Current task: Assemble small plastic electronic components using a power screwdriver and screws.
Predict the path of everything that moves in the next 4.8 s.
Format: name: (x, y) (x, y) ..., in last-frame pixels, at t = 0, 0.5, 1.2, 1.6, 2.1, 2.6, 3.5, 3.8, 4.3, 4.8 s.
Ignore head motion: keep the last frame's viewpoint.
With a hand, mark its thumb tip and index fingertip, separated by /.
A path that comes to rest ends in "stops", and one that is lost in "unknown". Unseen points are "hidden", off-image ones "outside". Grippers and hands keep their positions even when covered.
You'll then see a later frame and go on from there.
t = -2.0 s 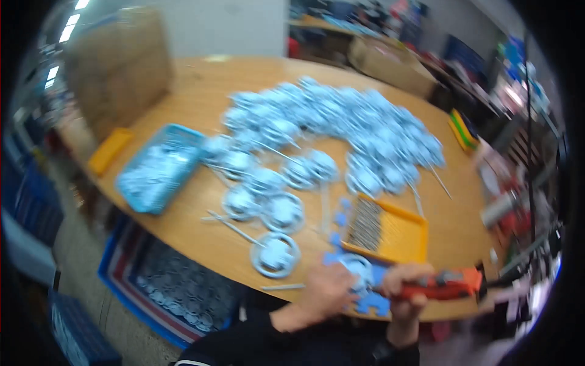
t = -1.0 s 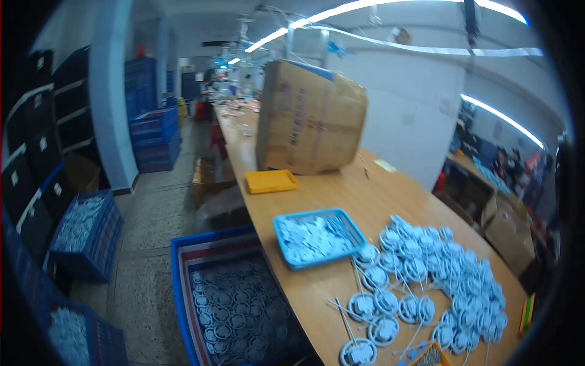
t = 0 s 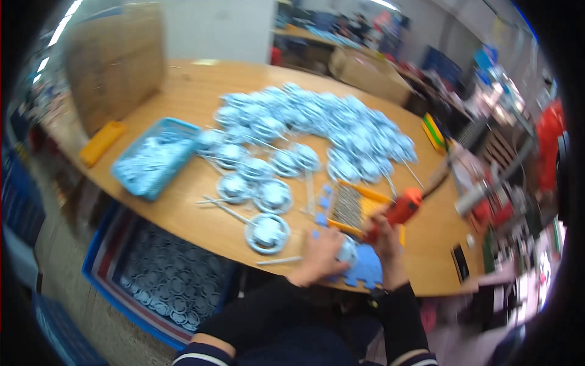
orange power screwdriver: (395, 212) (403, 226) (428, 211) (427, 212) (434, 215) (422, 231) (422, 209) (420, 206) (417, 220) (384, 211)
light blue toy steering wheel: (267, 232) (267, 232) (271, 239) (313, 258) (351, 262) (351, 263) (275, 237) stops
left hand: (346, 263)/(342, 240) (349, 273)/(348, 246) (262, 256)/(277, 223) (307, 272)/(314, 242) (352, 276)/(353, 249) (353, 276)/(353, 248) (285, 235)/(285, 200) (270, 213)/(269, 183) (285, 212)/(288, 186) (361, 248)/(359, 238)
right hand: (374, 215)/(376, 215) (382, 238)/(375, 234) (418, 215)/(408, 210) (417, 215)/(407, 213) (432, 225)/(413, 216) (411, 243)/(395, 232) (414, 214)/(402, 208) (411, 210)/(399, 206) (393, 222)/(395, 213) (377, 210)/(376, 198)

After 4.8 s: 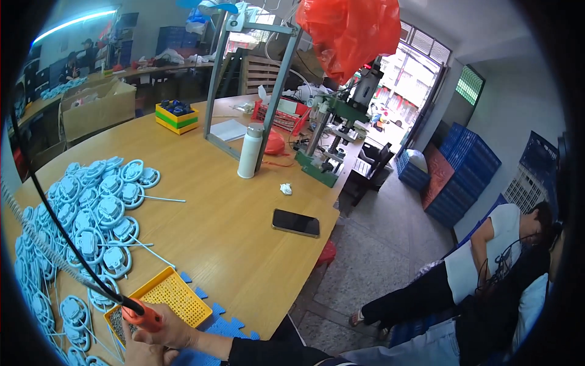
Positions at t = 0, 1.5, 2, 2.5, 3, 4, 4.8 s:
orange power screwdriver: (143, 318) (159, 293) (166, 353) outside outside outside outside
left hand: (176, 352)/(164, 343) (165, 340)/(156, 329) outside outside outside outside outside
right hand: (134, 337)/(124, 310) (160, 311)/(147, 296) outside/(153, 352) outside unknown

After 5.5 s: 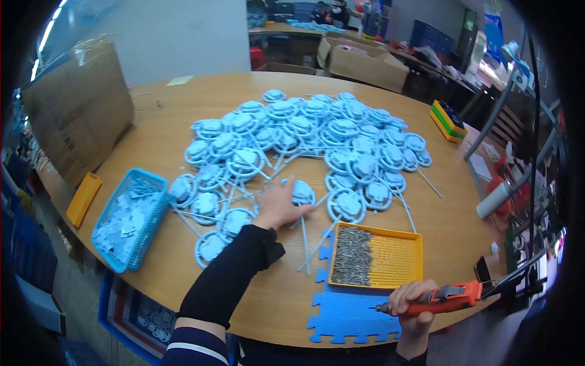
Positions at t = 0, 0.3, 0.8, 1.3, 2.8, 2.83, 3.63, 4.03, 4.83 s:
orange power screwdriver: (439, 299) (457, 267) (449, 258) (446, 254) (426, 290) (426, 287) (446, 250) (455, 253) (441, 300)
light blue toy steering wheel: (298, 195) (293, 238) (335, 305) (353, 305) (355, 304) (354, 304) (367, 300) (367, 300) hidden
light blue toy steering wheel: (276, 205) (276, 205) (276, 205) (276, 205) (276, 205) (276, 205) (262, 245) (348, 310) (352, 308)
left hand: (308, 208)/(292, 177) (286, 257)/(294, 221) (317, 329)/(335, 296) (336, 331)/(347, 302) (345, 328)/(355, 298) (342, 326)/(350, 295) (263, 258)/(255, 228) (346, 327)/(346, 291) (353, 324)/(351, 294)
right hand: (429, 320)/(412, 294) (452, 282)/(439, 259) (441, 268)/(426, 250) (438, 263)/(423, 250) (395, 317)/(382, 292) (405, 313)/(389, 289) (436, 258)/(423, 246) (448, 262)/(433, 247) (422, 330)/(405, 296)

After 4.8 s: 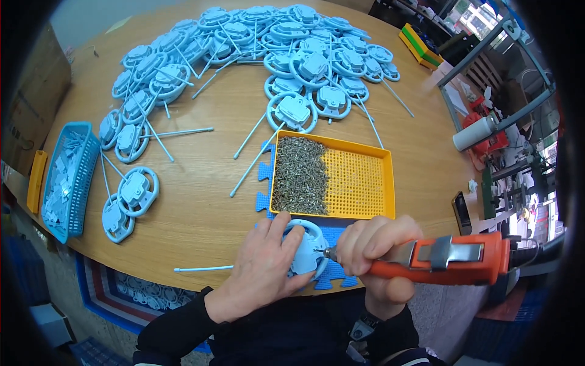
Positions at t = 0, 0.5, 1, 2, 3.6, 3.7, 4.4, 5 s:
orange power screwdriver: (434, 259) (472, 257) (446, 251) (434, 179) (334, 247) (338, 247) (438, 190) (437, 189)
light blue toy steering wheel: (303, 250) (315, 267) hidden hidden hidden hidden hidden hidden
light blue toy steering wheel: (137, 190) (137, 190) (137, 190) (137, 190) (137, 190) (137, 190) (137, 190) (221, 258)
light blue toy steering wheel: (118, 218) (118, 218) (118, 218) (241, 187) hidden hidden (151, 205) (151, 205)
left hand: (307, 270)/(299, 231) (318, 281)/(317, 247) (157, 259)/(146, 222) (238, 205)/(235, 157) (290, 273)/(291, 234) (291, 273)/(293, 232) (189, 249)/(186, 203) (247, 276)/(256, 244)
right hand: (402, 308)/(373, 246) (485, 280)/(454, 242) (456, 273)/(426, 235) (426, 188)/(403, 165) (307, 276)/(315, 224) (311, 272)/(316, 218) (422, 198)/(404, 178) (419, 195)/(403, 179)

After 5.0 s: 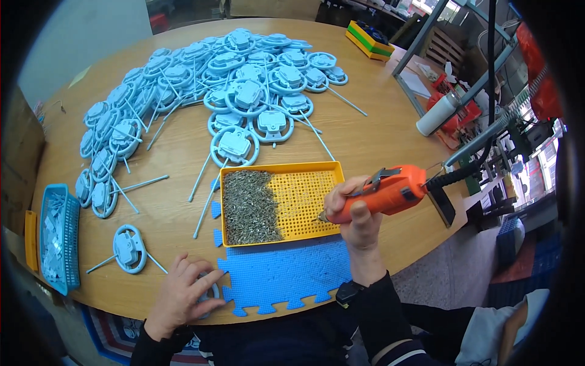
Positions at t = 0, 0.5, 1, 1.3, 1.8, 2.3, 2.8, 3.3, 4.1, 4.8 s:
orange power screwdriver: (382, 194) (408, 269) (329, 301) (316, 301) (320, 251) (460, 172) (419, 135) (479, 145) (499, 169) (493, 151)
light blue toy steering wheel: (197, 291) (217, 286) (256, 277) (257, 276) (248, 280) hidden hidden hidden hidden hidden
light blue toy steering wheel: (129, 249) (129, 249) (129, 249) (129, 249) (129, 249) (125, 311) (112, 310) (100, 308) stops
left hand: (222, 304)/(222, 275) (222, 305)/(214, 272) (272, 291)/(258, 260) (273, 292)/(259, 261) (261, 291)/(248, 261) (139, 327)/(126, 303) (282, 335)/(292, 324) outside outside outside
right hand: (358, 207)/(346, 190) (409, 302)/(361, 248) (305, 332)/(283, 279) (299, 332)/(281, 284) (319, 275)/(290, 248) (457, 166)/(429, 154) (399, 155)/(397, 146) (468, 135)/(462, 134) (498, 150)/(486, 151) (483, 96)/(464, 86)

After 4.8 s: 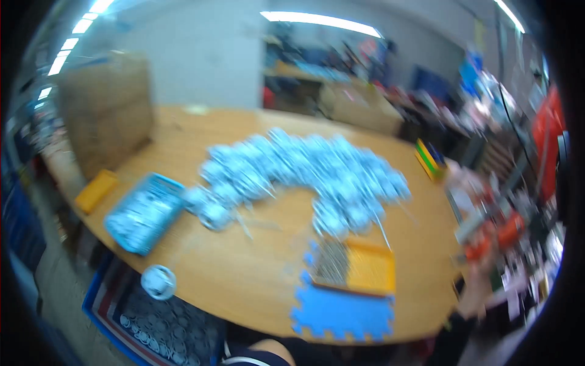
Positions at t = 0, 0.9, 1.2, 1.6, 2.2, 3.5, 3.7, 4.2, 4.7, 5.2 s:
orange power screwdriver: (492, 238) (507, 234) (495, 245) (473, 264) (472, 266) (411, 271) (402, 260) stops
left hand: outside outside outside (379, 365)/(386, 356) (393, 364)/(404, 356) outside/(380, 365) outside outside outside outside/(369, 365)
right hand: (486, 203)/(477, 199) (509, 222)/(507, 217) (496, 239)/(488, 235) (463, 259)/(457, 254) (460, 258)/(457, 253) (393, 282)/(402, 265) (423, 283)/(431, 263) (468, 275)/(473, 267) (476, 272)/(478, 261) (483, 321)/(483, 279)

